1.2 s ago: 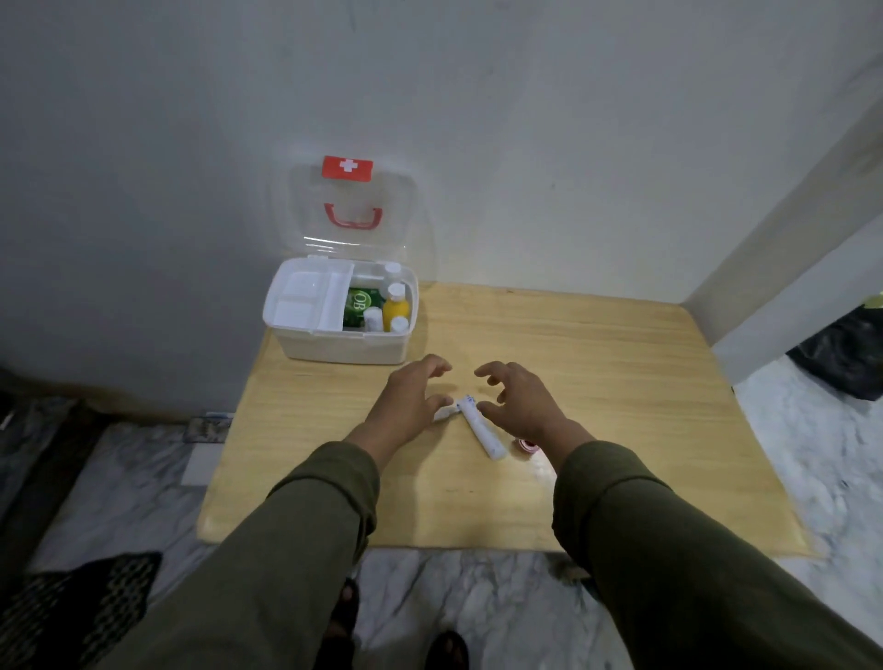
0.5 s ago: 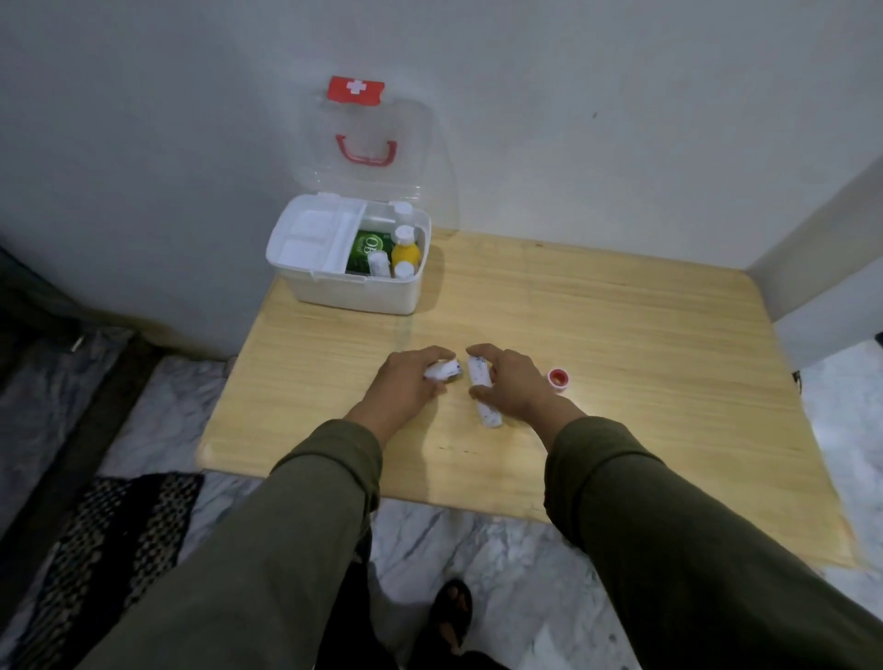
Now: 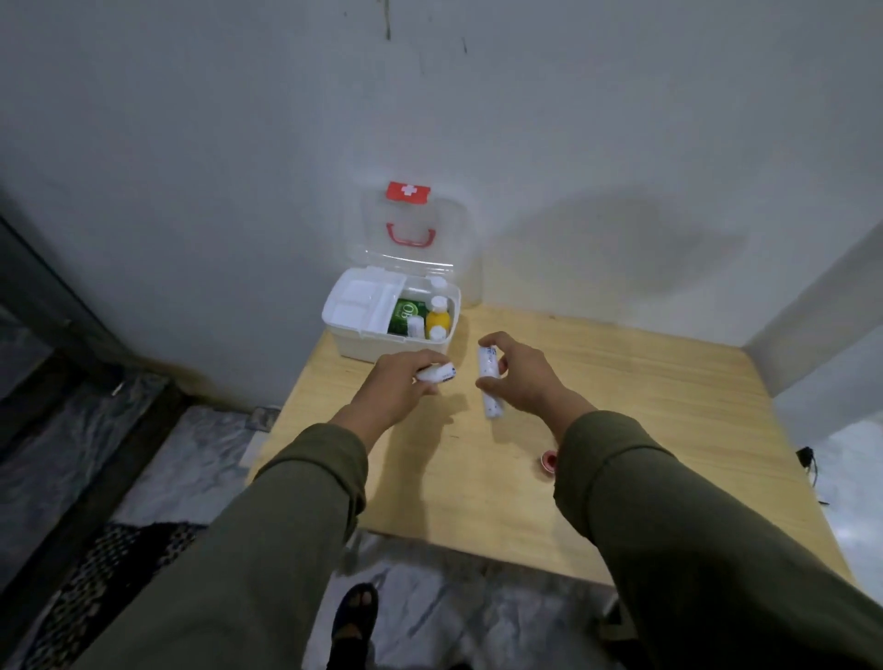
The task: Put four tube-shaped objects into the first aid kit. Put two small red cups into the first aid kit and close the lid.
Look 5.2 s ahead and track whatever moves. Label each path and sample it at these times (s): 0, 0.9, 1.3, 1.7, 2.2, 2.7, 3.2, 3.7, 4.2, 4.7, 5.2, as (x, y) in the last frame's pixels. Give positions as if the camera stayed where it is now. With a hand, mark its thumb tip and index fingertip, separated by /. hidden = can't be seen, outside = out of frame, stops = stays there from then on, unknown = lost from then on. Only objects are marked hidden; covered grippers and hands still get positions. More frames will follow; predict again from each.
short white wrapped roll: (436, 373) (344, 309) (345, 316) stops
long white wrapped roll: (490, 381) (381, 296) (379, 305) stops
small red and white cup: (549, 464) (549, 464) (549, 464) (549, 464) (549, 464) (549, 464) (549, 456) (513, 374) (373, 273) (353, 281) (355, 282)
small red and white cup: (571, 436) (571, 436) (571, 436) (571, 436) (571, 436) (571, 436) (570, 436) (550, 361) (417, 274) (367, 282) (362, 288)
left hand: (433, 389)/(446, 360) (337, 316)/(353, 301) (342, 322)/(355, 304) (356, 304)/(365, 277) (468, 360)/(472, 306) (553, 491)/(547, 441) (557, 474)/(549, 447) (521, 390)/(514, 364) (375, 286)/(374, 265) (352, 286)/(360, 268) (352, 287)/(363, 267)
right hand: (475, 381)/(481, 342) (371, 290)/(389, 266) (369, 297)/(390, 273) (384, 280)/(403, 253) (510, 334)/(527, 297) (573, 457)/(582, 424) (564, 450)/(569, 425) (538, 373)/(548, 355) (408, 285)/(418, 271) (358, 292)/(372, 279) (355, 297)/(370, 282)

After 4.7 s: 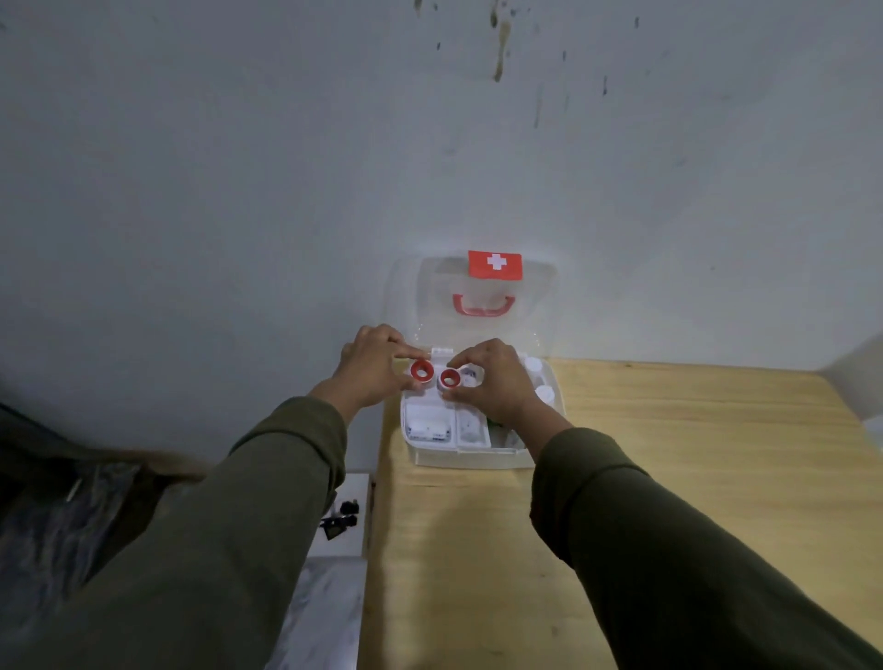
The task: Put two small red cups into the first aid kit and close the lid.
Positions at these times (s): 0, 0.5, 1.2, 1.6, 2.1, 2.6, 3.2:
clear first aid kit lid with red handle: (483, 301) (483, 301) (483, 301) (479, 302) (479, 317) (484, 398) (477, 394)
left hand: (426, 382)/(426, 352) (424, 382)/(428, 350) (423, 334)/(414, 324) (456, 298)/(450, 264) (458, 341)/(444, 272) (463, 456)/(445, 396) (462, 450)/(442, 376)
right hand: (441, 393)/(450, 369) (433, 396)/(444, 370) (461, 347)/(477, 313) (466, 310)/(493, 245) (472, 346)/(505, 275) (470, 505)/(500, 425) (481, 450)/(509, 385)

